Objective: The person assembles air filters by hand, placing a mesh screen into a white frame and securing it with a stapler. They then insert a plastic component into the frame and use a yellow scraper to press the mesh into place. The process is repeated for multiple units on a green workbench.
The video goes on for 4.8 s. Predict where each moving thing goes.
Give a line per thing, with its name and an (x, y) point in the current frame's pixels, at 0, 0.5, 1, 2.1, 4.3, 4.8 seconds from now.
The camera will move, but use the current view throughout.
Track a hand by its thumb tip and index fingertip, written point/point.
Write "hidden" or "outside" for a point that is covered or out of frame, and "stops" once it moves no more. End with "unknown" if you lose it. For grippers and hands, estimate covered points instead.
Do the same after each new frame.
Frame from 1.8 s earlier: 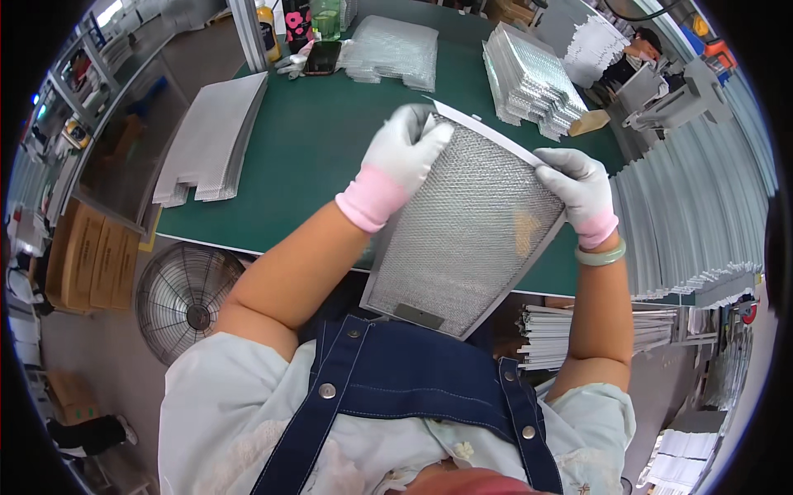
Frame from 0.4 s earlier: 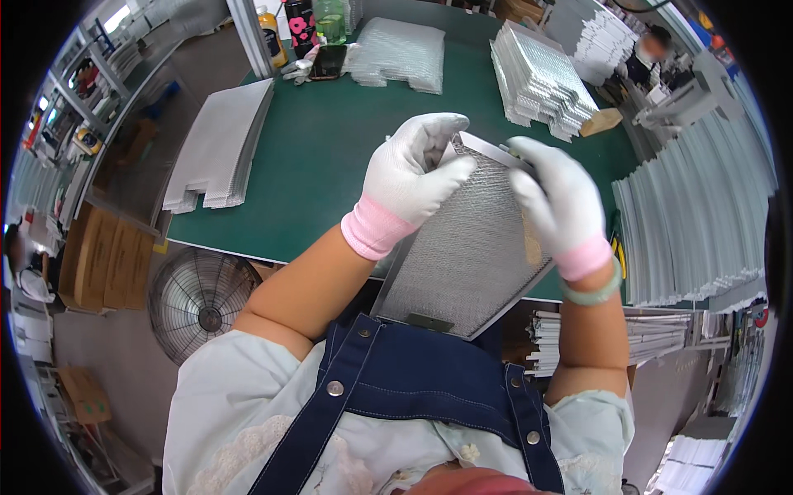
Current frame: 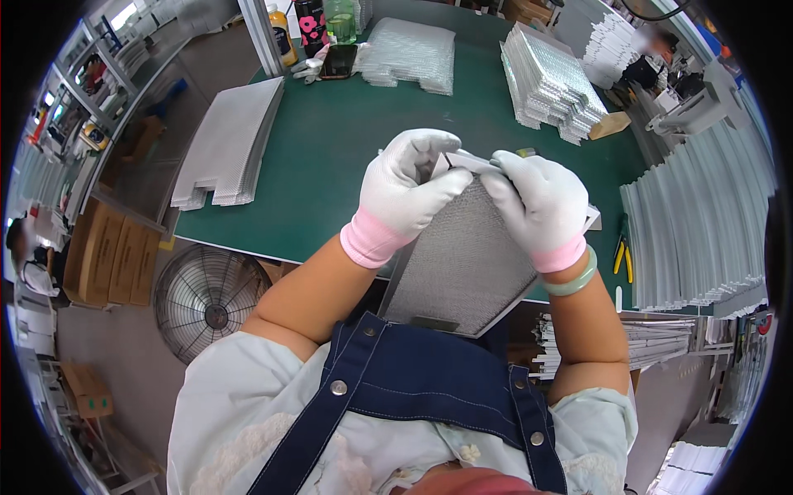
framed metal mesh filter: (468, 254) (474, 251) (465, 165) (475, 174) (480, 170) (474, 168)
small mallet with black handle: (527, 153) (527, 153) (527, 153) (609, 242) (572, 259) (572, 259)
orange power screwdriver with gray screw feeder: (700, 105) (700, 105) (700, 105) (700, 105) (653, 189) (646, 175)
left hand: (466, 181)/(456, 138) (452, 209)/(437, 156) (528, 267)/(531, 211) (538, 250)/(527, 217) (566, 237)/(577, 210) (553, 238)/(563, 203)
right hand: (488, 179)/(498, 162) (496, 174)/(506, 151) (510, 257)/(516, 237) (627, 269)/(628, 248) unknown

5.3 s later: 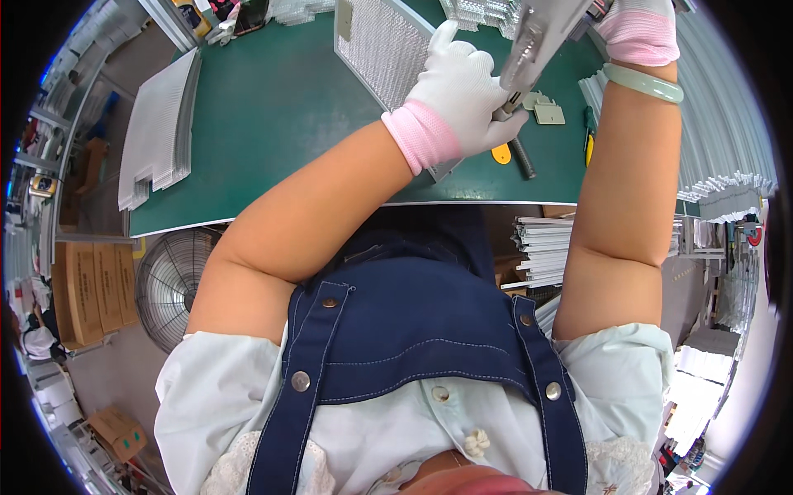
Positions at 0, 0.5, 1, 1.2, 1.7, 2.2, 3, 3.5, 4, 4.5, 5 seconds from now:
framed metal mesh filter: (399, 72) (399, 70) (365, 110) (351, 156) (389, 113) (493, 239) (498, 193) (496, 191) (494, 191) (494, 193) (499, 200)
orange power screwdriver with gray screw feeder: (551, 27) (585, 20) (620, 19) (602, 12) (629, 46) (527, 78) (631, 64) (624, 66) (627, 68) (630, 70) (600, 67)
left hand: (511, 117)/(518, 82) (510, 123)/(515, 82) (458, 184)/(452, 157) (443, 189)/(440, 164) (350, 17)/outside (430, 231)/(439, 216) (481, 159)/(473, 141) (477, 154)/(492, 120) (476, 155)/(470, 133) (474, 156)/(481, 131) (495, 172)/(475, 154)

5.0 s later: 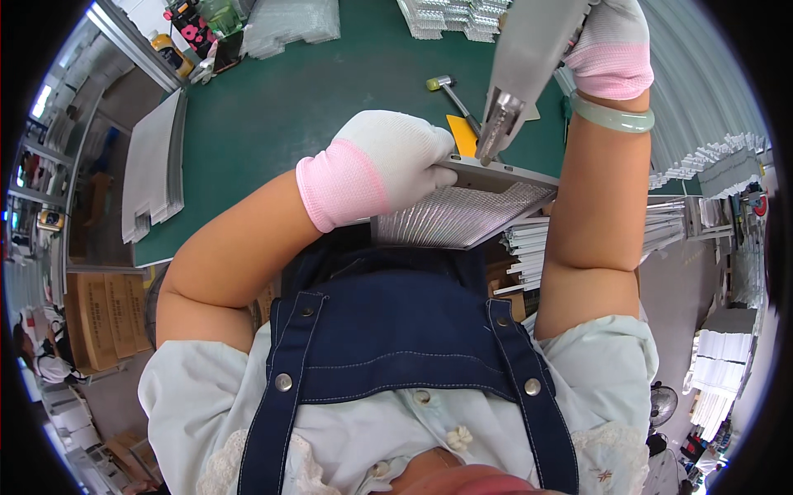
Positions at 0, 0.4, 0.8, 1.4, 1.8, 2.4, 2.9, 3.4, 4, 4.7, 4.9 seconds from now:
framed metal mesh filter: (455, 207) (450, 206) (448, 205) (300, 160) (292, 124) (288, 130) (323, 150) (323, 147) (349, 158) (607, 349) (598, 339)
small mallet with black handle: (465, 111) (465, 111) (465, 111) (465, 111) (451, 99) (400, 28) (398, 63) (409, 69) (430, 97) stops
orange power screwdriver with gray screw feeder: (535, 47) (521, 52) (441, 37) outside stops
left hand: (446, 178)/(425, 163) (446, 174)/(425, 160) (421, 173)/(422, 150) (142, 222)/(149, 205) (222, 197)/(220, 189) (216, 202)/(212, 191) (353, 234)/(364, 209) (357, 225)/(363, 202) (276, 176)/(278, 175) (374, 245)/(389, 202) (265, 177)/(259, 139)

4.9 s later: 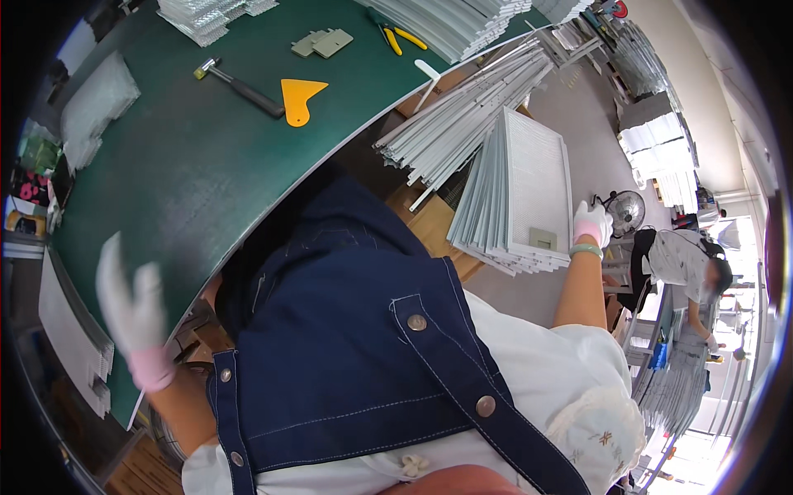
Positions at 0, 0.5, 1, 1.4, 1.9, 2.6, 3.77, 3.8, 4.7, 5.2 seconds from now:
fine notched mesh sheet: (72, 332) (72, 332) (69, 358) (144, 197) (165, 189) (165, 182) (174, 188) stops
coarse notched mesh sheet: (98, 103) (98, 103) (98, 103) (98, 103) (90, 115) (79, 101) (178, 180) stops
left hand: (142, 266)/(115, 238) (102, 389)/(97, 396) (65, 410)/(69, 420) (183, 279)/(155, 283) (68, 154)/(62, 173) unknown
right hand: (588, 201)/(599, 210) (322, 184)/(317, 162) (266, 178)/(256, 157) (223, 155)/(210, 127) (230, 212)/(210, 177) (229, 211)/(210, 175) (209, 183)/(224, 138) stops

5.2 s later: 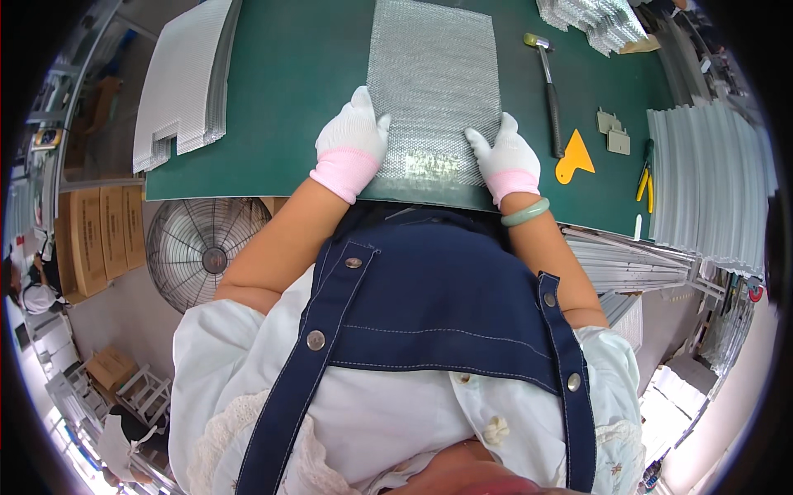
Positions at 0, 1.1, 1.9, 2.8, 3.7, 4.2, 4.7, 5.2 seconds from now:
shiny notched mesh sheet: hidden outside outside (456, 70) (432, 84) (434, 88) stops
left hand: (386, 119)/(359, 94) (398, 151)/(377, 101) (397, 155)/(368, 116) (400, 80)/(351, 55) (401, 104)/(360, 99) (407, 101)/(365, 100) (408, 130)/(381, 97) (407, 194)/(402, 150)
right hand: (468, 130)/(508, 119) outside unknown

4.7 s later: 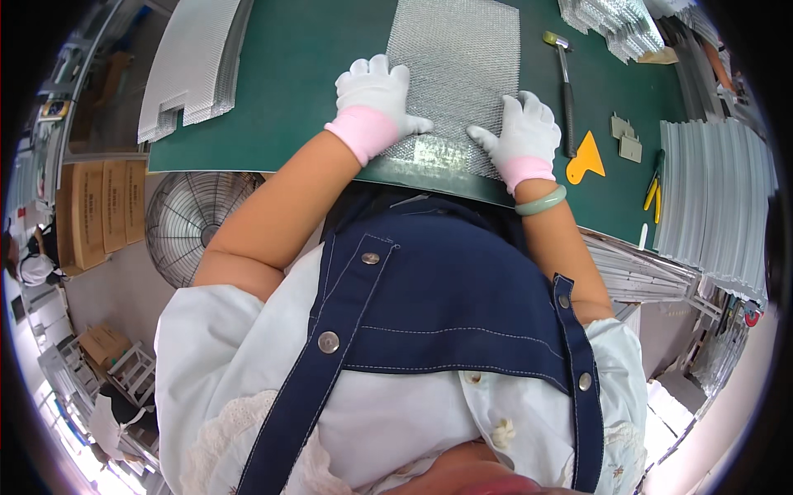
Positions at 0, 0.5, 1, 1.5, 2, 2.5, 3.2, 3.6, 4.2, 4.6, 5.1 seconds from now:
fine notched mesh sheet: (451, 79) (457, 77) (457, 102) (451, 117) (451, 129) (452, 130) (451, 119) (456, 118) (462, 108) (464, 131) (468, 126)
coarse notched mesh sheet: (451, 79) (457, 77) (457, 102) (451, 117) (451, 129) (452, 130) (451, 119) (456, 118) (462, 108) (464, 131) (468, 126)
shiny notched mesh sheet: (451, 78) (457, 77) (457, 102) (451, 117) (451, 129) (452, 130) (451, 119) (456, 118) (462, 108) (464, 131) (468, 126)
gray plastic latch: (629, 147) (629, 147) (614, 177) (471, 226) (450, 204) (449, 199) (445, 200) (454, 197) (457, 188) (461, 212) (467, 203)
left hand: (422, 116)/(396, 81) (415, 180)/(414, 135) (412, 228)/(390, 227) (405, 176)/(418, 190) (408, 181)/(416, 184) (407, 184)/(419, 183) (419, 200)/(424, 202) (423, 211)/(428, 212) (458, 156)/(482, 123) (463, 182)/(485, 148) (468, 172)/(486, 139)
right hand: (479, 122)/(506, 100) (439, 194)/(469, 150) (619, 186)/(622, 167) (484, 231)/(469, 219) (461, 208)/(455, 200) (460, 205)/(451, 199) (495, 193)/(477, 190) (497, 203)/(474, 203) (461, 185)/(439, 193) (464, 213)/(448, 220) (471, 202)/(452, 204)

